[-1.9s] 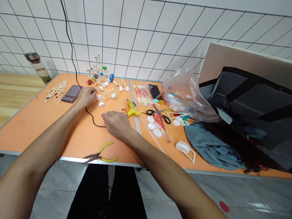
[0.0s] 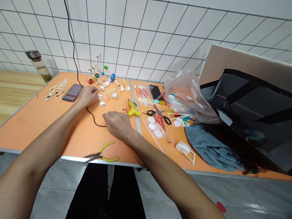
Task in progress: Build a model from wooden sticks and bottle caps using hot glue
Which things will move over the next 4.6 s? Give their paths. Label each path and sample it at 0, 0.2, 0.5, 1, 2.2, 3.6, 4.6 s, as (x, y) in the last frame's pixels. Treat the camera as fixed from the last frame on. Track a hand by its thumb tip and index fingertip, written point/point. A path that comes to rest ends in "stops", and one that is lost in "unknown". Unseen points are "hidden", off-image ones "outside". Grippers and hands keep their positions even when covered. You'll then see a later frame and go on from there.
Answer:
right hand: (107, 118)/(105, 120) (108, 118)/(105, 120) (107, 118)/(105, 120) (108, 118)/(105, 120) (110, 105)/(111, 100) (105, 102)/(111, 98) (109, 105)/(112, 99)

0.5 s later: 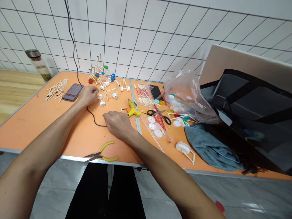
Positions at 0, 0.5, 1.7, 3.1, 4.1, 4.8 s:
left hand: (95, 92)/(98, 93) (95, 92)/(98, 93) (96, 91)/(99, 92) (97, 91)/(100, 93) (97, 89)/(98, 92) (110, 89)/(107, 88)
right hand: (107, 118)/(105, 120) (108, 118)/(105, 120) (110, 105)/(112, 100) (105, 101)/(111, 97) (109, 104)/(112, 99) (108, 110)/(101, 107)

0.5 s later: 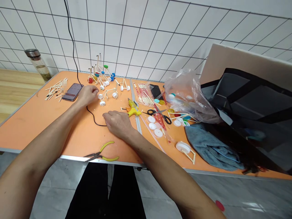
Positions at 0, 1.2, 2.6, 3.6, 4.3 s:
left hand: (95, 91)/(98, 92) (96, 90)/(99, 92) (97, 90)/(99, 93) (97, 88)/(98, 92) (110, 89)/(107, 88)
right hand: (108, 118)/(105, 119) (110, 104)/(111, 99) (105, 101)/(111, 97) (109, 104)/(112, 99) (108, 110)/(101, 107)

